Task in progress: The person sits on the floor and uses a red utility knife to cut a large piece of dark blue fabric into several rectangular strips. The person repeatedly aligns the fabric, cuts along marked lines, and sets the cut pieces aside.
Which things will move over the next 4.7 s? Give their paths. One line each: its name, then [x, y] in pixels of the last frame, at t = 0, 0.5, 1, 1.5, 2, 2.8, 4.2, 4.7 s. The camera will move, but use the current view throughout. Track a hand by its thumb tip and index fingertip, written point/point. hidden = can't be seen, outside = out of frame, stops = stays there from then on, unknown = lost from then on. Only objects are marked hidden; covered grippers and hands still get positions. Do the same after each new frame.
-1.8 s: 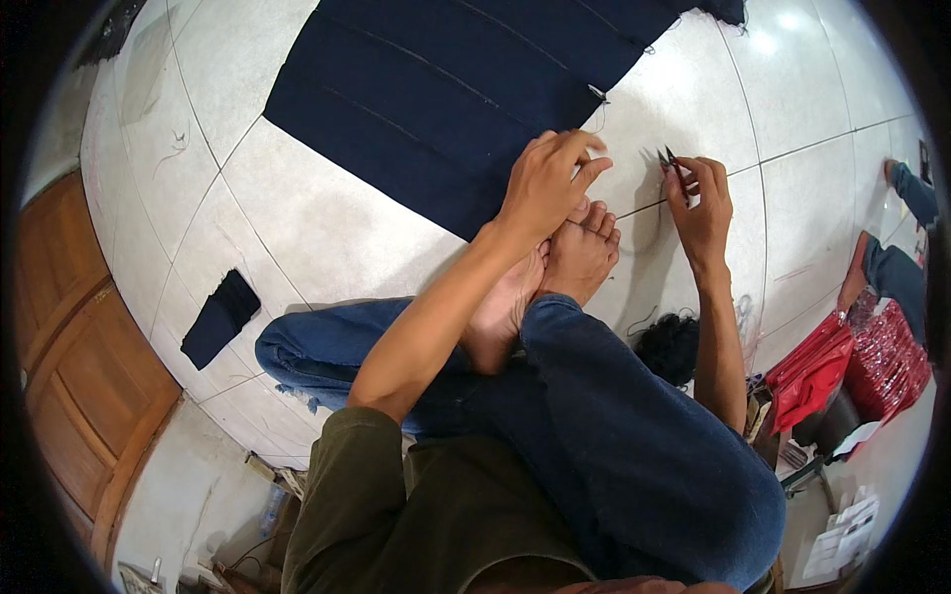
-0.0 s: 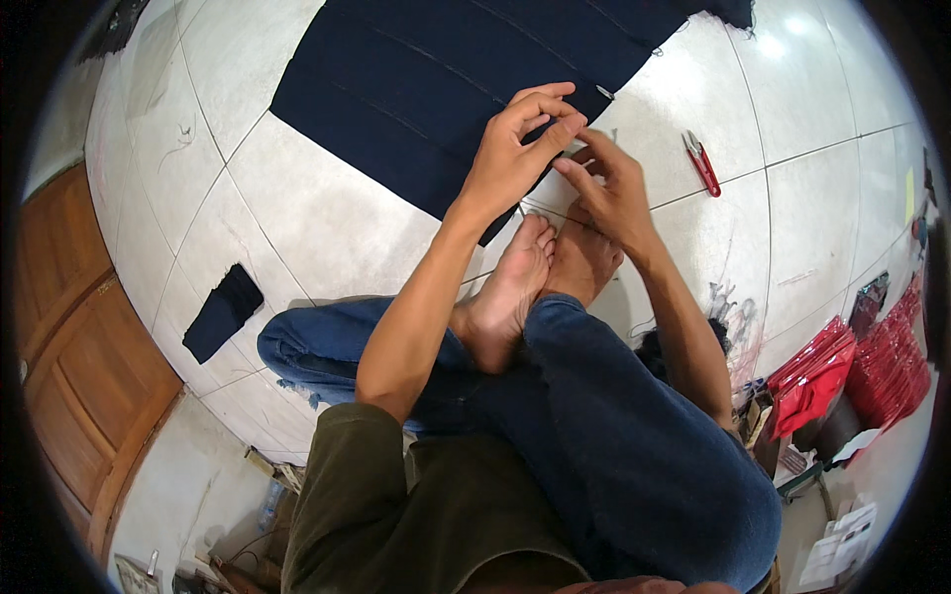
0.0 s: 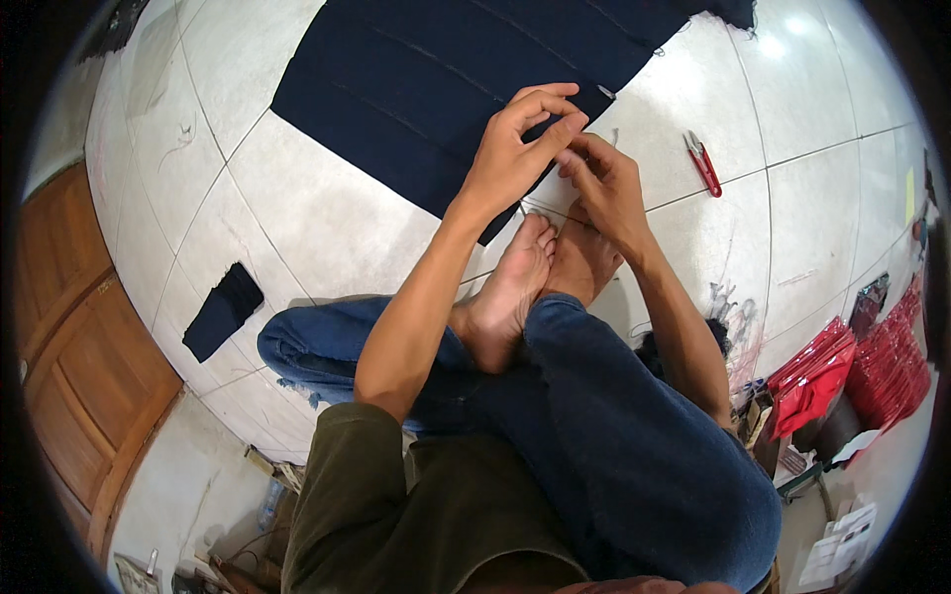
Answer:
red thread snips: [704, 165] [704, 165] [704, 165] [690, 167] [630, 153] [611, 145] [678, 173] [610, 148]
large dark blue fabric: [474, 74] [474, 74] [474, 74] [461, 97] stops
left hand: [576, 125]/[579, 119] [553, 140]/[556, 129] [598, 89]/[603, 58] [595, 138]/[589, 102] [599, 155]/[605, 96] [601, 148]/[605, 93] [582, 156]/[597, 75] [580, 161]/[599, 76]
right hand: [568, 154]/[566, 134] [728, 238]/[713, 235] [712, 186]/[727, 171] [684, 166]/[692, 151] [624, 150]/[626, 148] [616, 143]/[614, 146] [670, 174]/[685, 159] [617, 147]/[624, 152]

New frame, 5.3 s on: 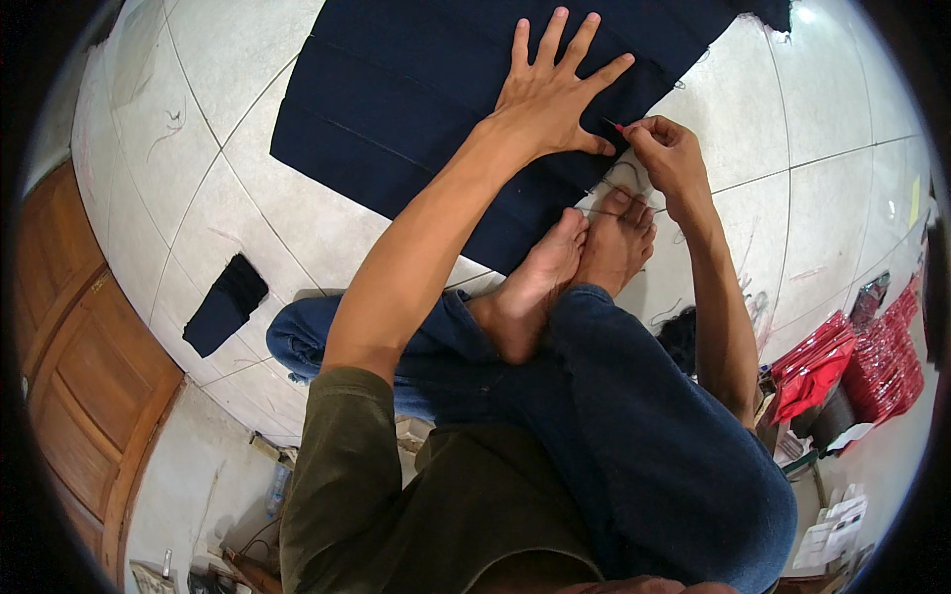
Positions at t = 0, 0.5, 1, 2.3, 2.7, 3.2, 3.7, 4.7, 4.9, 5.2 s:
red thread snips: [624, 131] [619, 129] [618, 127] hidden [713, 178] stops
right hand: [630, 127]/[628, 135] [625, 130]/[624, 139] [620, 127]/[619, 136] [668, 140]/[670, 139] [638, 111]/[634, 118] [645, 107]/[640, 114] [618, 91]/[618, 98] [606, 84]/[606, 89] [645, 91]/[632, 97] [709, 117]/[697, 115]

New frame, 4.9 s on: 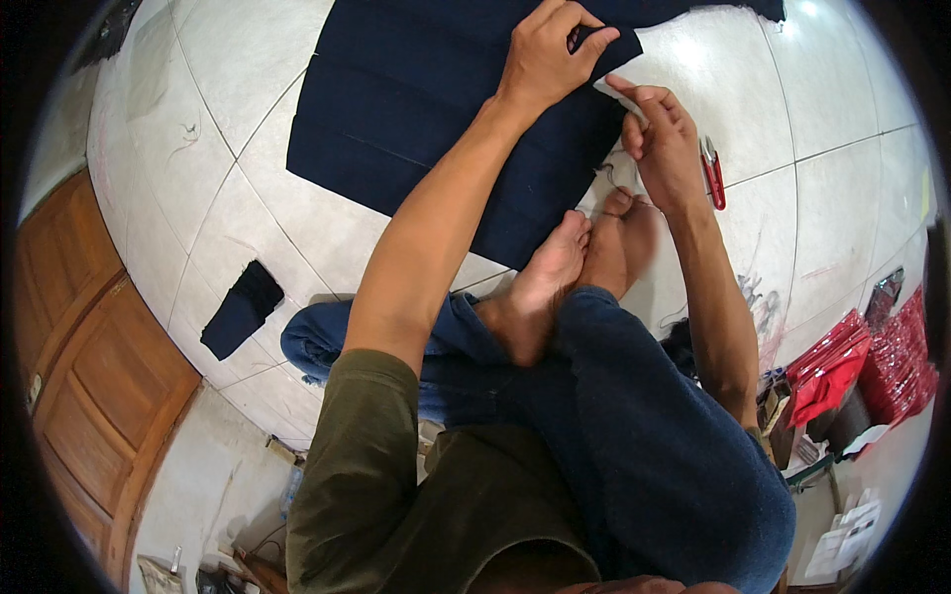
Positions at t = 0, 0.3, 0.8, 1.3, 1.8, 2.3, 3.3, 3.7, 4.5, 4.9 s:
large dark blue fabric: [492, 82] [485, 77] [484, 69] [501, 63] [497, 68] [502, 75] [502, 75] [502, 75] [549, 35] [547, 9]
bundle of dark thread: hidden hidden hidden hidden hidden hidden hidden hidden [820, 261] [656, 128]
left hand: [612, 28]/[596, 28] [600, 17]/[586, 15] [605, 23]/[588, 21] [579, 34]/[581, 23] [581, 29]/[580, 21] [671, 188]/[690, 166] [635, 174]/[630, 176] [471, 93]/[492, 114] [499, 33]/[401, 29] [494, 37]/[424, 21]
right hand: [643, 91]/[630, 97] [708, 113]/[697, 111] [560, 75]/[582, 81] [606, 87]/[612, 85] [620, 93]/[627, 89] [724, 210]/[715, 214] [673, 139]/[662, 158] [530, 176]/[511, 175] [814, 267]/[798, 272] [630, 145]/[645, 146]

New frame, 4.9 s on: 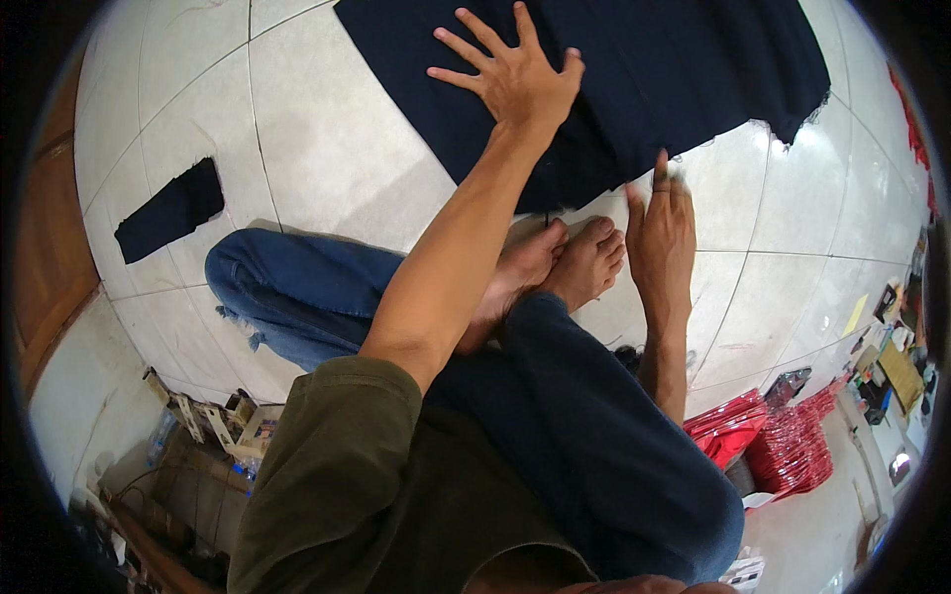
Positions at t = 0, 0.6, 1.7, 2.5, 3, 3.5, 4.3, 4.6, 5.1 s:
large dark blue fabric: [612, 64] [612, 64] [612, 64] [612, 64] [612, 64] [612, 64] [625, 36] [606, 49] [606, 49]
bundle of dark thread: [664, 183] [646, 175] hidden [614, 176] [612, 199] [610, 223] [590, 184] [637, 259] [621, 303]
left hand: [563, 49]/[514, 4] [552, 45]/outside [527, 37]/outside unknown
right hand: [639, 187]/[646, 193] [604, 193]/[615, 193] [617, 298]/[619, 318] [585, 195]/[585, 212] [631, 310]/[646, 331] [594, 217]/[610, 241] [556, 215]/[570, 231] [616, 256]/[629, 289] [607, 307]/[620, 329]

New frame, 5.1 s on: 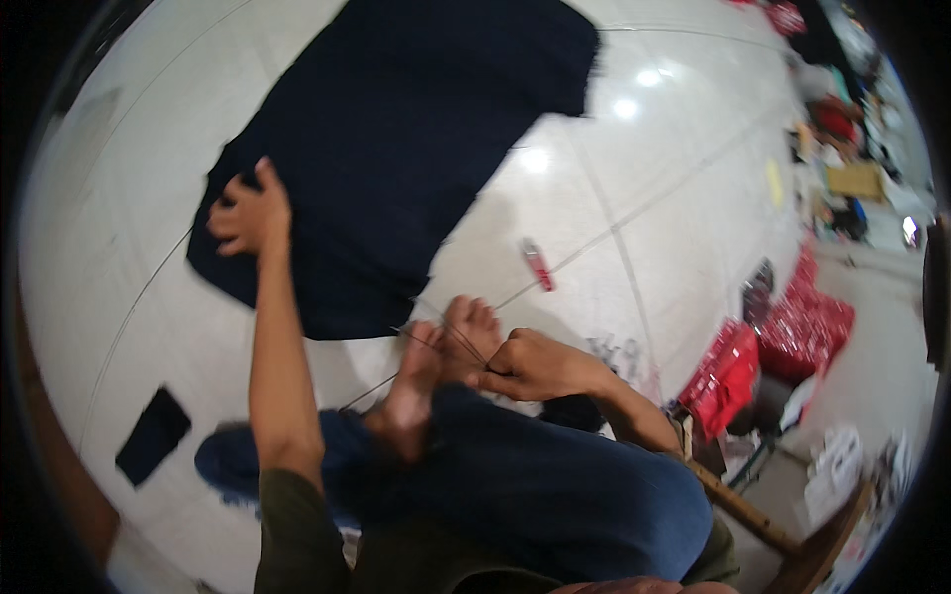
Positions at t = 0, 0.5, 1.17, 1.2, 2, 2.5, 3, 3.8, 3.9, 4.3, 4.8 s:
bundle of dark thread: [492, 362] [488, 300] [638, 363] [640, 358] [500, 329] [549, 355] [476, 304] [627, 380] [611, 371] [601, 363] [539, 368]
left hand: [267, 165]/[230, 178] [257, 166]/[220, 167] [253, 173]/[219, 169] [252, 173]/[218, 170] [240, 180]/[210, 177] [241, 180]/[211, 177] [243, 177]/[212, 174] [247, 177]/[212, 173] [345, 205]/[321, 191] [577, 365]/[573, 359] [534, 365]/[537, 338]
right hand: [477, 373]/[508, 381] [453, 306]/[480, 311] [600, 365]/[622, 373] [595, 362]/[617, 370] [476, 333]/[511, 347] [524, 368]/[555, 379] [450, 323]/[480, 324] [644, 376]/[624, 392] [654, 361]/[604, 360] [639, 378]/[602, 364] [615, 278]/[625, 252]

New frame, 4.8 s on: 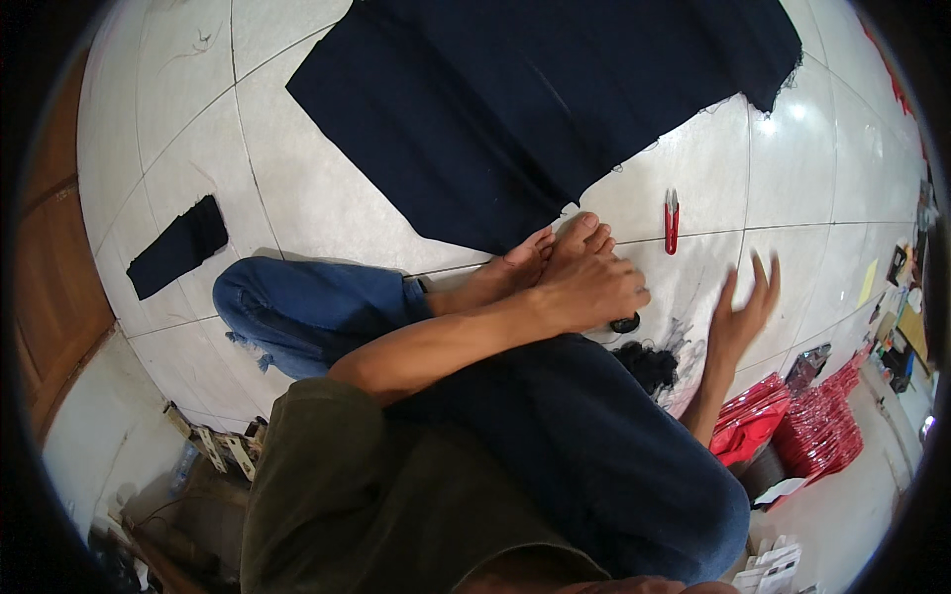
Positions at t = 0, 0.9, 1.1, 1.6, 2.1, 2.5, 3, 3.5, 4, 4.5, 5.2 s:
red thread snips: [672, 223] [672, 223] [672, 223] [645, 198] [614, 172] [559, 169] [616, 176] [680, 204] stops
large dark blue fabric: [542, 82] [621, 39] [595, 35] [586, 30] stops
rectangular dark blue fabric strip: hidden [396, 160] [385, 162] [375, 160] [375, 160] [375, 160] [375, 160] [373, 166] [399, 158] [408, 171] [397, 179]
left hand: [625, 315]/[640, 291] [378, 114]/[338, 92] [361, 119]/[320, 103] [530, 158]/[537, 133] [548, 176]/[570, 128] [544, 175]/[573, 127] [540, 178]/[559, 134] [476, 151]/[467, 106] [277, 176]/[272, 192] [285, 159]/[277, 153] [537, 160]/[528, 146]
right hand: [733, 274]/[755, 255] [539, 168]/[535, 134] [561, 123]/[567, 98] [671, 199]/[687, 193] [621, 195]/[623, 188] [581, 181]/[581, 181] [619, 183]/[622, 169] [506, 163]/[533, 163] [502, 130]/[530, 151] [529, 164]/[545, 172] [539, 183]/[549, 183]

